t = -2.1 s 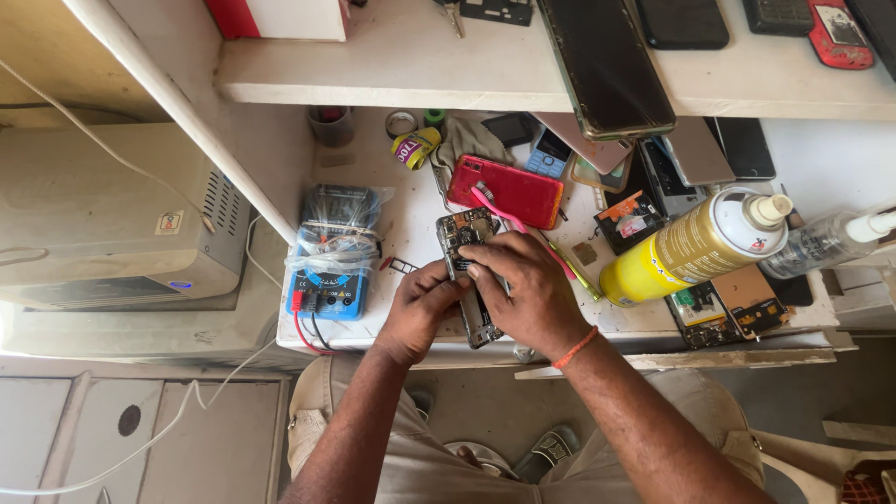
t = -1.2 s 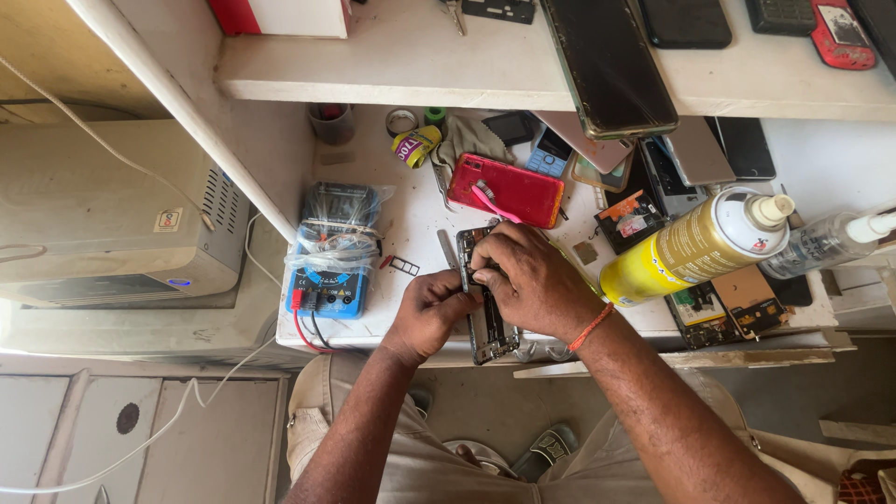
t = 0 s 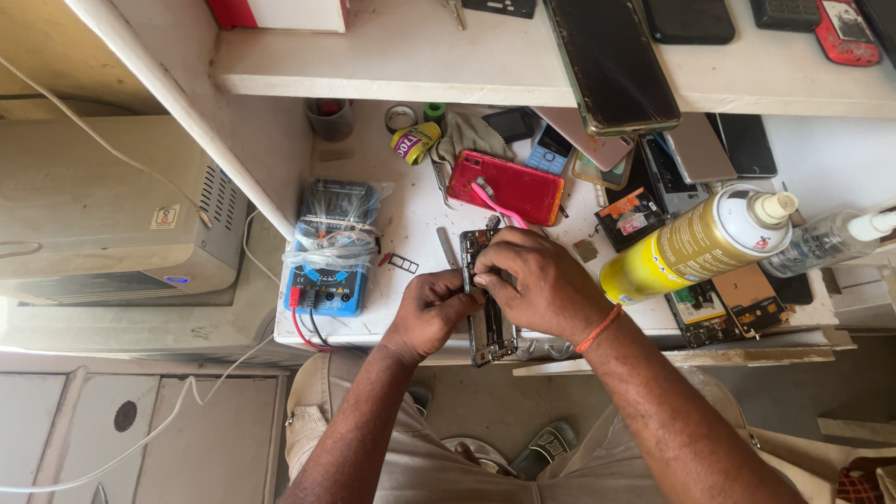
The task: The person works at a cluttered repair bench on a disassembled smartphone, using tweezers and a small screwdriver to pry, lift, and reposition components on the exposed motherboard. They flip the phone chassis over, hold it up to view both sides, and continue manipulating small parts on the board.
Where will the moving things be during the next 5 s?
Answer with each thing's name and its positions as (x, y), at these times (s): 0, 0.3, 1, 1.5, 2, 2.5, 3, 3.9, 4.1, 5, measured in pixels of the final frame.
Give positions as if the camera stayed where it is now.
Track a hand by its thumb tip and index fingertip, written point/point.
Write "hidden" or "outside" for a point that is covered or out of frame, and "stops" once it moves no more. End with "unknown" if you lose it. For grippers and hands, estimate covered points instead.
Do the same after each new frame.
disassembled smartphone chassis: (487, 297) (485, 295) (485, 297) (478, 288) (485, 290) (486, 290) (487, 291) (474, 275) (486, 279) (495, 289)
left hand: (476, 300)/(479, 304) (475, 298)/(479, 299) (467, 300)/(471, 305) (462, 287)/(476, 284) (470, 293)/(481, 288) (472, 292)/(482, 289) (471, 294)/(483, 291) (448, 270)/(461, 263) (445, 263)/(461, 259) (457, 267)/(470, 257)
right hand: (481, 280)/(487, 273) (484, 281)/(473, 263) (489, 276)/(476, 280) (484, 280)/(467, 256) (483, 275)/(471, 258) (484, 273)/(472, 260) (490, 285)/(472, 267) (490, 277)/(501, 245) (497, 283)/(493, 272) (509, 297)/(504, 290)

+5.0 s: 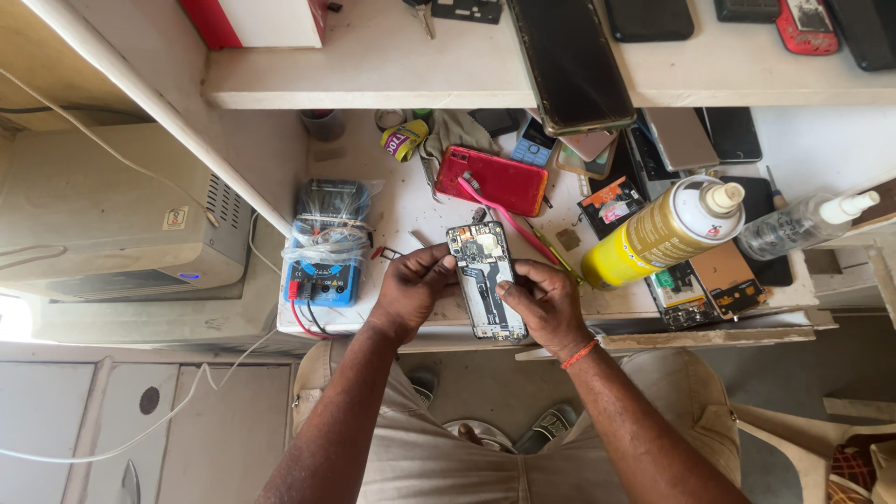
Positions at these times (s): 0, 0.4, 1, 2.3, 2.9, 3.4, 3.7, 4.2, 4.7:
left hand: (451, 260)/(464, 250) (450, 263)/(464, 252) (453, 263)/(463, 257) (453, 264)/(466, 256) (462, 262)/(471, 258) (459, 263)/(468, 256) (457, 266)/(446, 232) (454, 274)/(445, 234) (452, 272)/(454, 237)

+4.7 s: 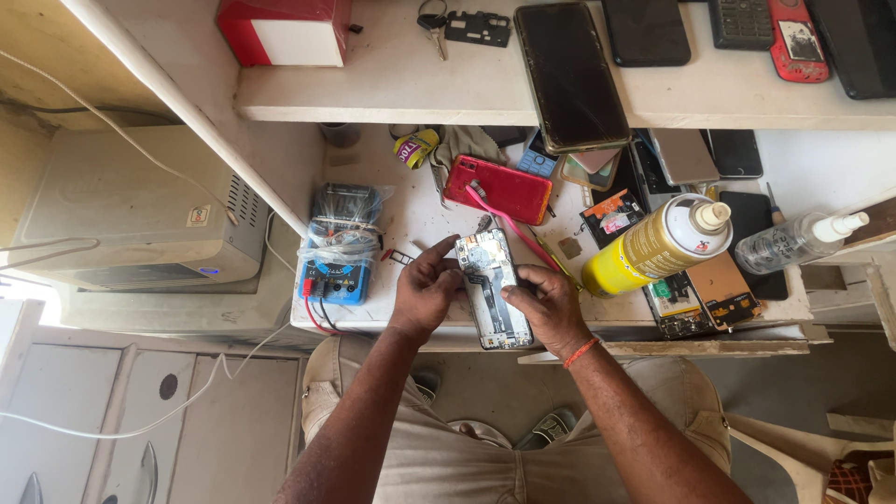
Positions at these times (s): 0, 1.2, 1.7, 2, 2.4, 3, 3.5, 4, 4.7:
disassembled smartphone chassis: (494, 290) (496, 287) (496, 286) (496, 286) (497, 286) (501, 285) (505, 283) (517, 275) (526, 279)
left hand: (456, 274)/(459, 241) (458, 263)/(462, 242) (465, 263)/(462, 244) (458, 269)/(461, 245) (455, 264)/(462, 245) (456, 260)/(465, 246) (459, 262)/(465, 244) (472, 258)/(479, 257) (478, 262)/(486, 263)
right hand: (505, 291)/(499, 287) (509, 288)/(504, 286) (508, 289)/(503, 286) (508, 290)/(504, 286) (509, 289)/(503, 284) (514, 286)/(507, 282) (521, 283)/(513, 276) (535, 277)/(529, 266) (545, 275)/(537, 266)

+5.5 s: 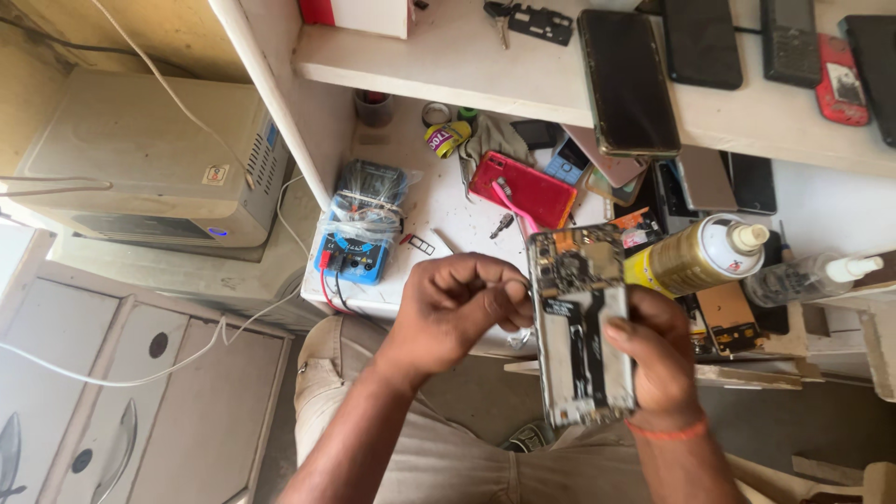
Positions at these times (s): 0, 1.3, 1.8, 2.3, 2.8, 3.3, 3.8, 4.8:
disassembled smartphone chassis: (581, 325) (652, 388) (652, 386) (650, 383) (656, 381) (637, 384) (619, 382) (619, 386)
left hand: (509, 291)/(518, 292) (550, 360)/(559, 355) (551, 377)/(558, 356) (548, 347)/(558, 350) (539, 344)/(560, 350) (542, 341)/(552, 340) (545, 337)/(548, 336) (553, 340)/(562, 327)
right hand: (620, 328)/(590, 305) (698, 402)/(672, 366) (701, 402)/(674, 363) (698, 404)/(676, 363) (707, 401)/(684, 367) (686, 397)/(658, 358) (660, 394)/(642, 376) (664, 405)/(651, 382)

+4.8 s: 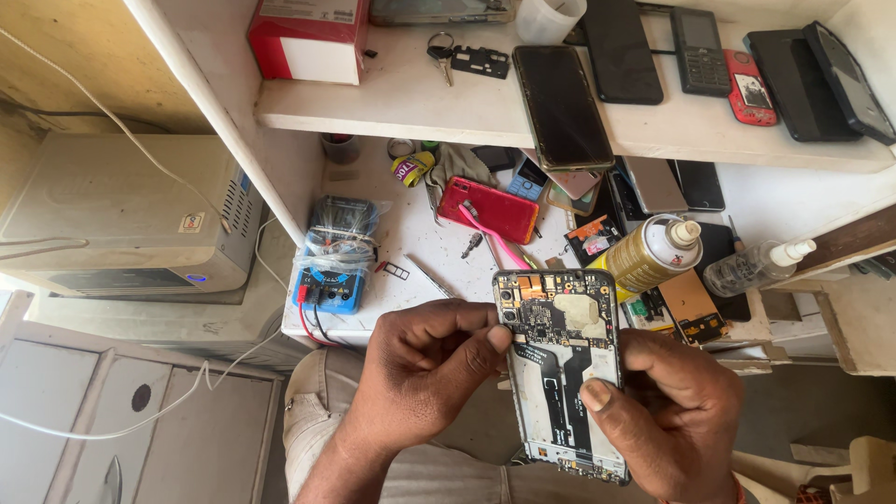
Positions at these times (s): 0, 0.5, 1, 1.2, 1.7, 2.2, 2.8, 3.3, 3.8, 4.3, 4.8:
disassembled smartphone chassis: (560, 374) (556, 380) (560, 371) (559, 365) (553, 364) (504, 362) (502, 370) (504, 376) (496, 371) (492, 308) (488, 299)
left hand: (500, 339)/(509, 328) (497, 339)/(511, 329) (496, 336)/(510, 329) (487, 333)/(506, 329) (497, 325)/(502, 331) (478, 334)/(471, 355) (478, 359)/(482, 369) (478, 359)/(474, 374) (472, 353)/(472, 366) (479, 306)/(484, 293) (483, 302)/(488, 278)
right hand: (598, 386)/(588, 367) (589, 394)/(585, 376) (595, 377)/(582, 365) (597, 373)/(582, 362) (588, 371)/(573, 356) (521, 345)/(515, 353) (513, 356)/(532, 379) (518, 355)/(524, 373) (504, 346)/(513, 366) (500, 291)/(502, 309) (484, 283)/(482, 269)

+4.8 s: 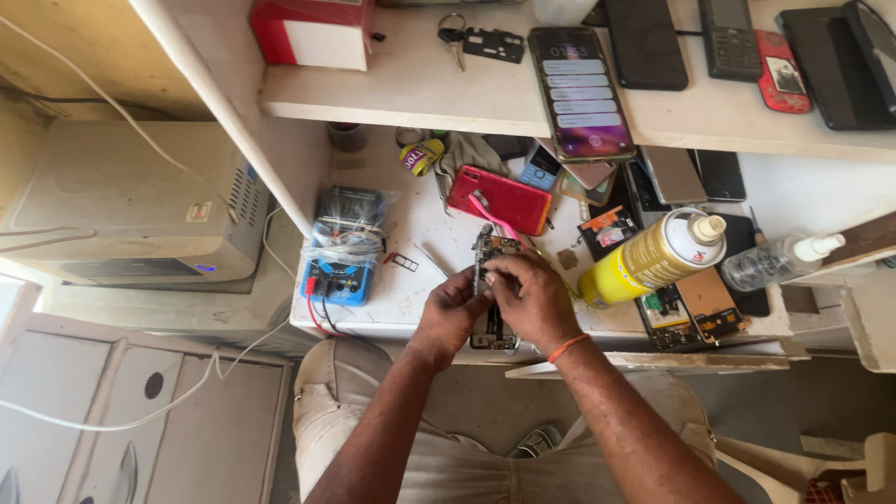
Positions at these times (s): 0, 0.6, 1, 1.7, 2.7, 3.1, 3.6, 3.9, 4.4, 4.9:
disassembled smartphone chassis: (496, 291) (466, 295) (423, 300) (460, 307) (458, 300) (461, 301) (461, 301) (462, 300) stops
thin metal tweezers: (507, 260) (507, 260) (507, 260) (520, 279) (513, 280) (526, 270) (515, 282) (512, 280) (523, 269) (479, 266)
left hand: (491, 294)/(496, 269) (454, 297)/(459, 279) (423, 287)/(424, 271) (461, 308)/(461, 270) (457, 300)/(463, 269) (459, 300)/(465, 271) (462, 299)/(468, 269) (463, 302)/(475, 272) stops
right hand: (492, 275)/(491, 262) (511, 290)/(509, 280) (464, 295)/(460, 282) (521, 261)/(521, 253) (525, 263)/(524, 258) (536, 246)/(527, 246) (525, 262)/(524, 260) (525, 263)/(524, 262) (536, 246)/(532, 244) (497, 255)/(493, 253)

